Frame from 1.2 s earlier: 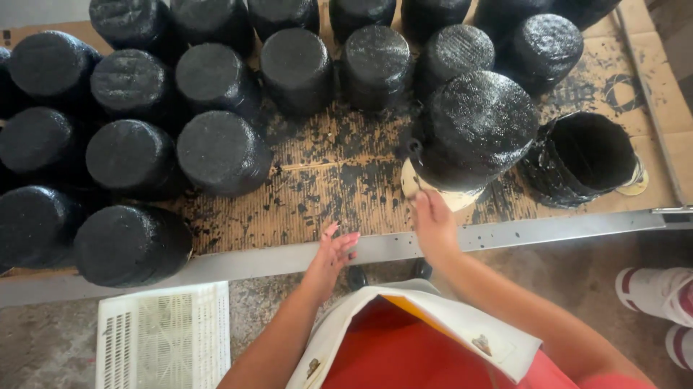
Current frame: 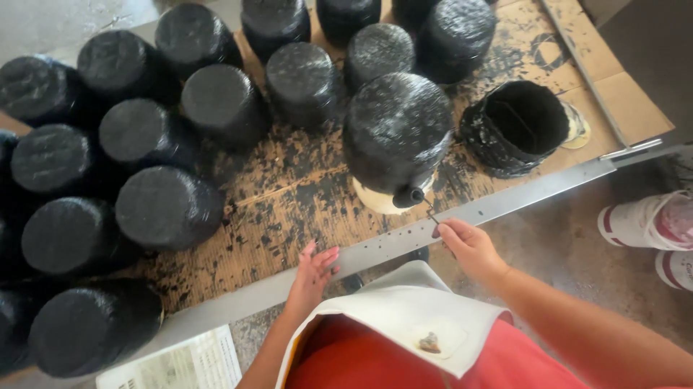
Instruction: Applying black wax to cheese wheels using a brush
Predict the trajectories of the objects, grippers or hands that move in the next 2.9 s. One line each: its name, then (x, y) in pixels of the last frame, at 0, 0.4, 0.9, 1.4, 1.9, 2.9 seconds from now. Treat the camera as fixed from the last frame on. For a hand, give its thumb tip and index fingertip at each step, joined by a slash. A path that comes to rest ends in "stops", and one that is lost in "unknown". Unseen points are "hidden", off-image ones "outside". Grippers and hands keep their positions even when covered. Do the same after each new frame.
thin-handled wax brush: (422, 207) (466, 148) (565, 115) (537, 161) (533, 177) hidden
left hand: (300, 256)/(316, 243) (322, 242)/(336, 225) (347, 218)/(349, 199) (362, 188)/(362, 169) (336, 173)/(355, 158) (320, 137)/(350, 144)
right hand: (444, 229)/(436, 230) (481, 166)/(492, 185) (584, 127)/(584, 134) (550, 172)/(545, 177) (545, 183)/(541, 186) (455, 105)/(434, 113)

